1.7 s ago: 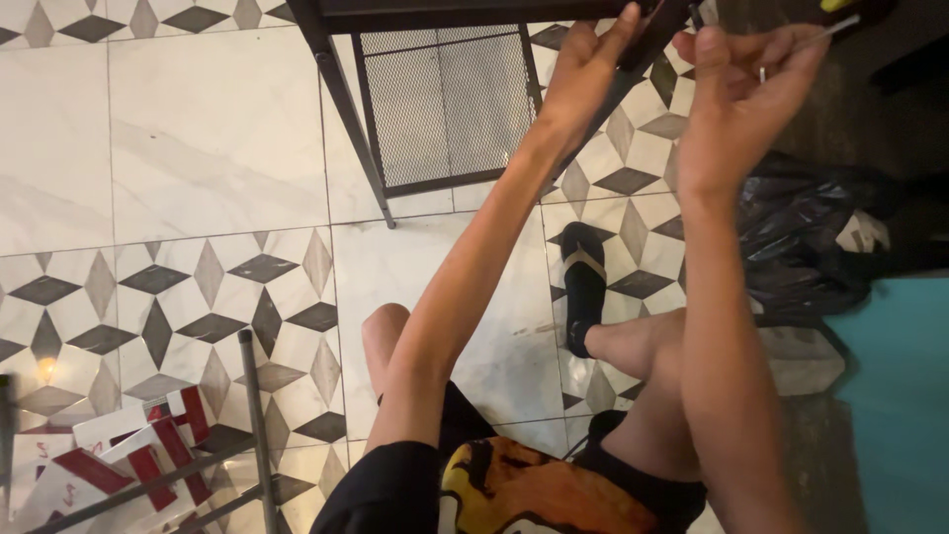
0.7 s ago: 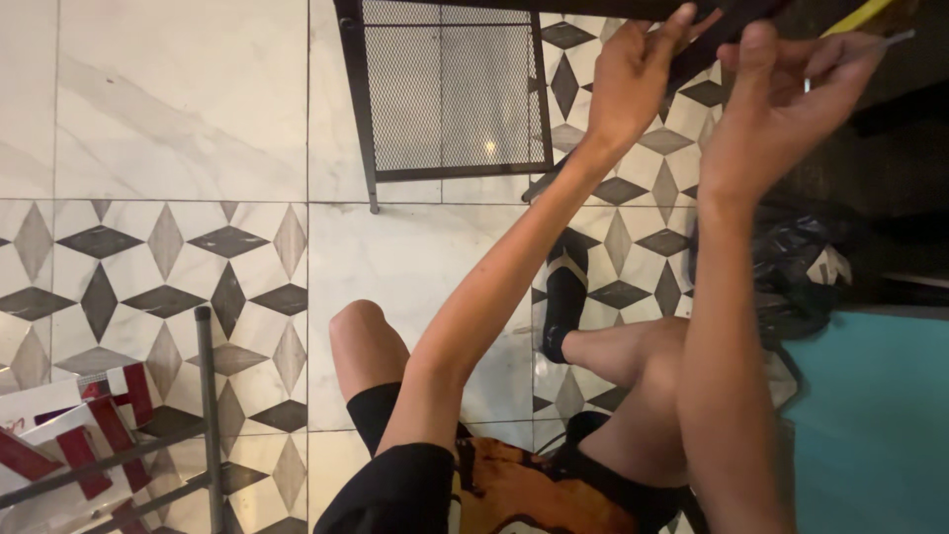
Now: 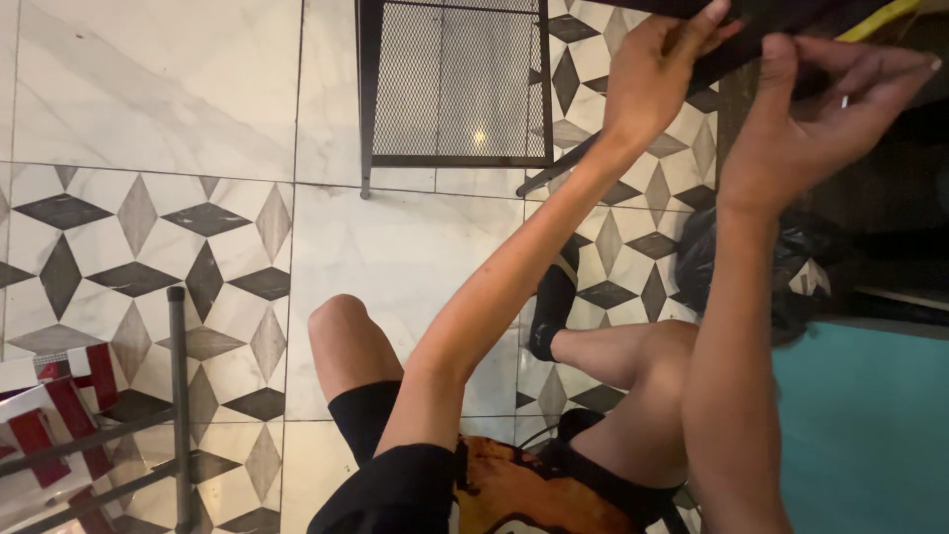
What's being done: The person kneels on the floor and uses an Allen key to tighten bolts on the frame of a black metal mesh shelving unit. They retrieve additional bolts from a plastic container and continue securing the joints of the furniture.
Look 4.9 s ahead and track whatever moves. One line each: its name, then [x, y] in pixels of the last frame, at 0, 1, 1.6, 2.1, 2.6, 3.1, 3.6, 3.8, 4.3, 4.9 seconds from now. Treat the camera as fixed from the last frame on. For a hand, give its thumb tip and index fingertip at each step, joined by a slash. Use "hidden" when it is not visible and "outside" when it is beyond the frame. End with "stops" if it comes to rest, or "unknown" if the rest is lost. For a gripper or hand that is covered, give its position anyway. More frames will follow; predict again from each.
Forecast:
silver Allen key: [887, 77] [865, 87] [854, 78] [884, 60] [884, 63] [892, 81] [890, 76] [867, 70] [857, 86] hidden
left hand: [715, 8]/[718, 29] [727, 13]/[753, 17] outside outside outside outside outside [727, 33]/outside [744, 76]/[741, 28] [742, 67]/[743, 18]
right hand: [764, 69]/[918, 48] [781, 43]/[844, 65] [769, 50]/[843, 47] [764, 42]/[834, 57] [760, 45]/[831, 66] [763, 69]/[836, 83] [761, 55]/[843, 66] [764, 56]/[837, 70] [775, 54]/[842, 75] [763, 76]/[835, 76]

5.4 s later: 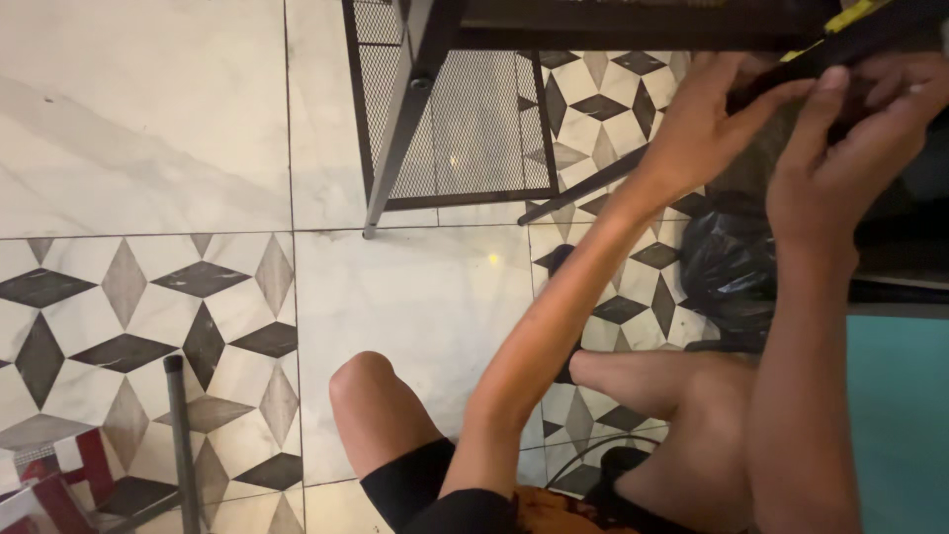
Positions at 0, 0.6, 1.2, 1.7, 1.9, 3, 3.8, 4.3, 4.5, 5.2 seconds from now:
silver Allen key: hidden [923, 98] [932, 91] hidden hidden hidden [855, 104] [836, 112] stops
left hand: [796, 89]/[774, 61] [750, 51]/[743, 51] [789, 102]/[766, 45] [784, 105]/[763, 59] [778, 106]/[764, 60] [769, 107]/[761, 46] [785, 100]/[758, 54] [784, 103]/[760, 45] stops
right hand: [834, 101]/[865, 87] [818, 101]/[859, 89] [813, 108]/[871, 83] [823, 113]/[875, 92] [823, 106]/[873, 90] [821, 93]/[855, 109] [870, 133]/[856, 140] [828, 140]/[830, 152] [830, 139]/[833, 153] [846, 122]/[816, 145]

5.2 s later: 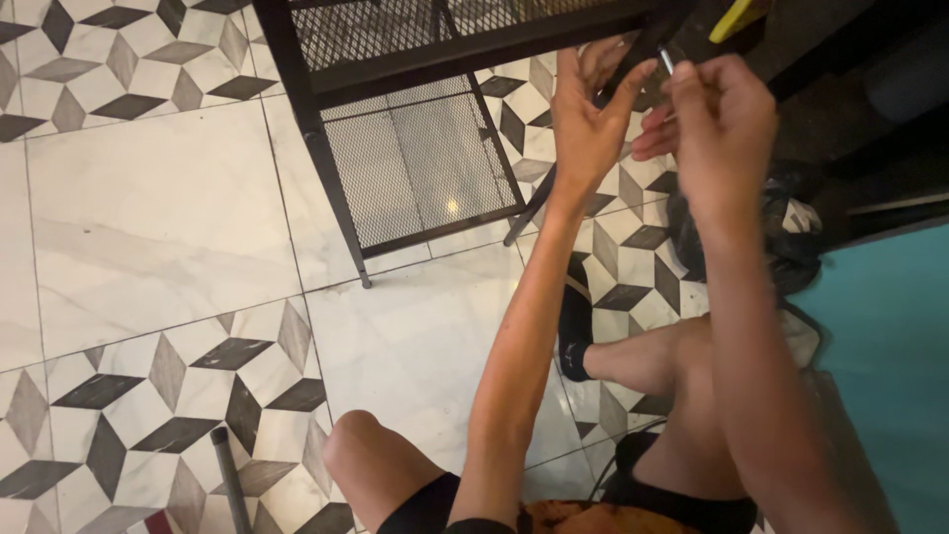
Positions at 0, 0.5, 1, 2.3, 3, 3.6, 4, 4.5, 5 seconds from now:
silver Allen key: [669, 65] [668, 65] [678, 91] [670, 75] [674, 76] [671, 76] [676, 68] [670, 88] [673, 80]
left hand: [644, 71]/[611, 30] [641, 73]/[614, 35] [642, 73]/[609, 37] [645, 70]/[613, 39] [643, 73]/[610, 33] [644, 67]/[615, 36] [645, 68]/[614, 38] [645, 71]/[615, 40] [649, 77]/[625, 44]
right hand: [683, 71]/[671, 94] [675, 66]/[674, 94] [712, 55]/[674, 74] [694, 86]/[682, 119] [686, 90]/[689, 119] [669, 104]/[708, 128] [685, 97]/[665, 120] [645, 125]/[676, 129] [689, 92]/[692, 136]

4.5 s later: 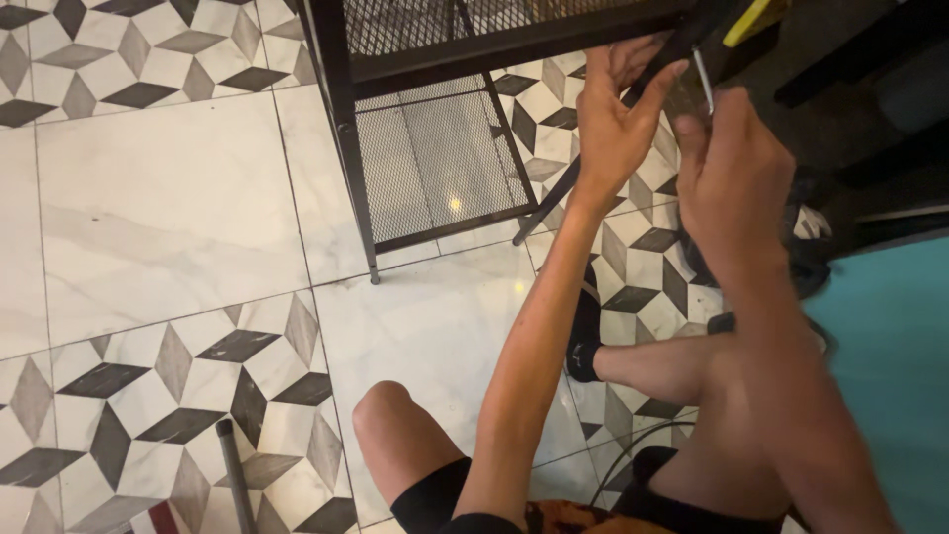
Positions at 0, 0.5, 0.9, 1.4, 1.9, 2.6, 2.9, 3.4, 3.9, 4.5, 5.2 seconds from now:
left hand: [675, 65]/[646, 34] [679, 72]/[656, 38] [683, 71]/[654, 35] [682, 75]/[654, 38] [678, 73]/[654, 29] [680, 73]/[656, 39] [680, 71]/[656, 35] [677, 75]/[656, 38] [672, 69]/[656, 36] [658, 43]/[648, 45] [656, 44]/[659, 39]
right hand: [677, 120]/[708, 125] [727, 87]/[724, 133] [777, 84]/[725, 146] [706, 116]/[726, 122] [747, 93]/[691, 133] [730, 89]/[715, 134] [689, 120]/[715, 124] [759, 91]/[717, 140] [701, 86]/[708, 114] [718, 77]/[700, 126] [725, 82]/[707, 138]

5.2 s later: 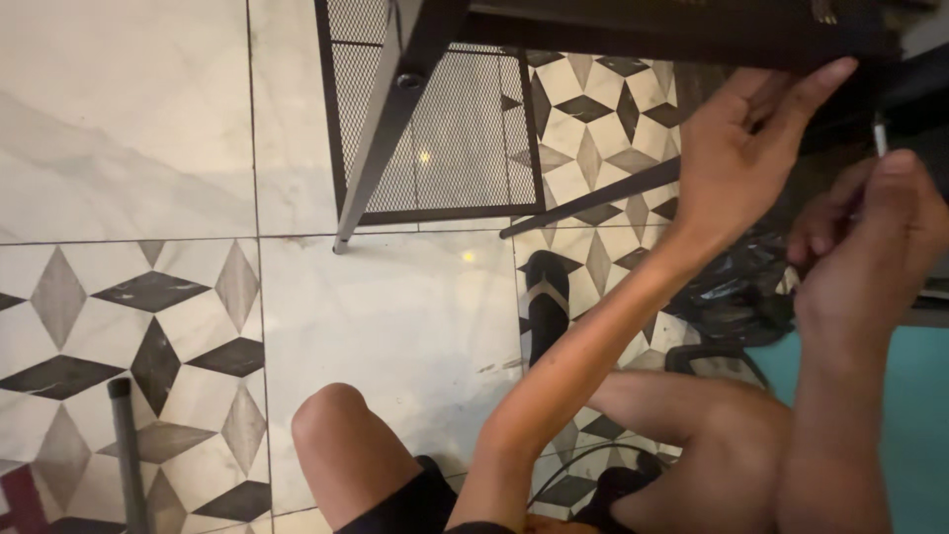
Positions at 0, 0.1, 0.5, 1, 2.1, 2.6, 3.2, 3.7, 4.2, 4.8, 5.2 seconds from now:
silver Allen key: [881, 142] [878, 142] [884, 135] [878, 128] [889, 108] [891, 110] outside outside outside outside [901, 116]
small black bolt: [878, 119] [875, 120] [880, 112] [876, 111] [887, 92] [888, 99] [908, 103] [893, 96] [917, 95] [901, 97] [874, 95]
left hand: [822, 85]/[818, 76] [826, 93]/[816, 81] [837, 124]/[807, 89] [856, 80]/[828, 90] [848, 66]/[834, 87] [851, 93]/[840, 79] [841, 89]/[835, 66] [839, 87]/[832, 65] [840, 89]/[833, 61] [839, 89]/[833, 62] [836, 90]/[825, 67]
right hand: [902, 164]/[835, 220] [901, 165]/[834, 222] [911, 158]/[850, 213] [889, 152]/[835, 206] [914, 123]/[846, 175] [907, 114]/[886, 142] [946, 119]/outside [943, 104]/[942, 107] [928, 117]/[946, 110] outside/[948, 110] [928, 115]/[913, 106]

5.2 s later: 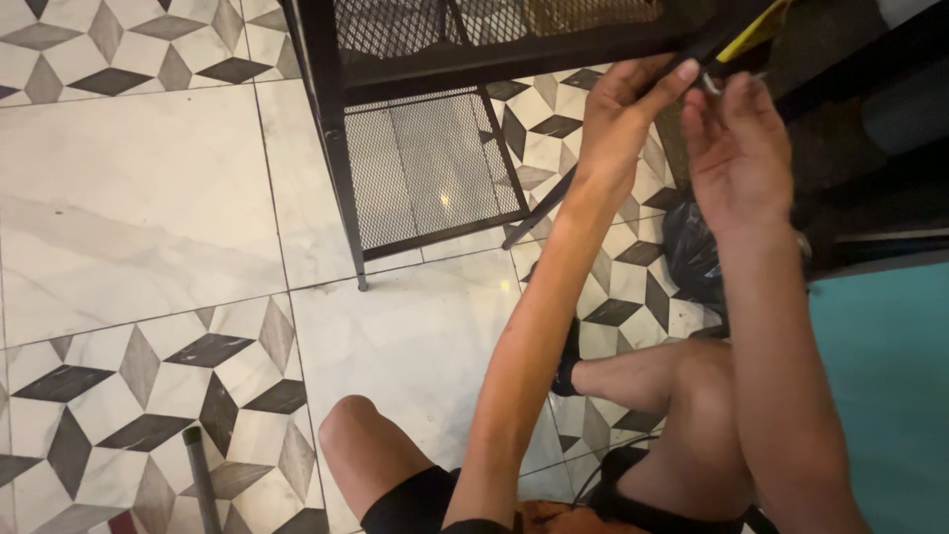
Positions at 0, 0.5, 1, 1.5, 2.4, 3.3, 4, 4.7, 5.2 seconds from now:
silver Allen key: [730, 83] [706, 86] [674, 111] [671, 106] [754, 74] [722, 82] [673, 116] [674, 110] [664, 115]
left hand: [687, 73]/[680, 57] [686, 70]/[681, 51] [680, 70]/[675, 53] [661, 68]/[670, 54] [664, 57]/[667, 50] [680, 73]/[677, 47] [679, 70]/[676, 54] [660, 61]/[669, 51] [660, 65]/[663, 57]
right hand: [745, 78]/[738, 74] [720, 90]/[711, 108] [696, 93]/[692, 96] [679, 102]/[685, 90] [712, 78]/[752, 86] [706, 88]/[748, 93] [692, 92]/[703, 93] [662, 122]/[690, 102] [660, 109]/[686, 106]

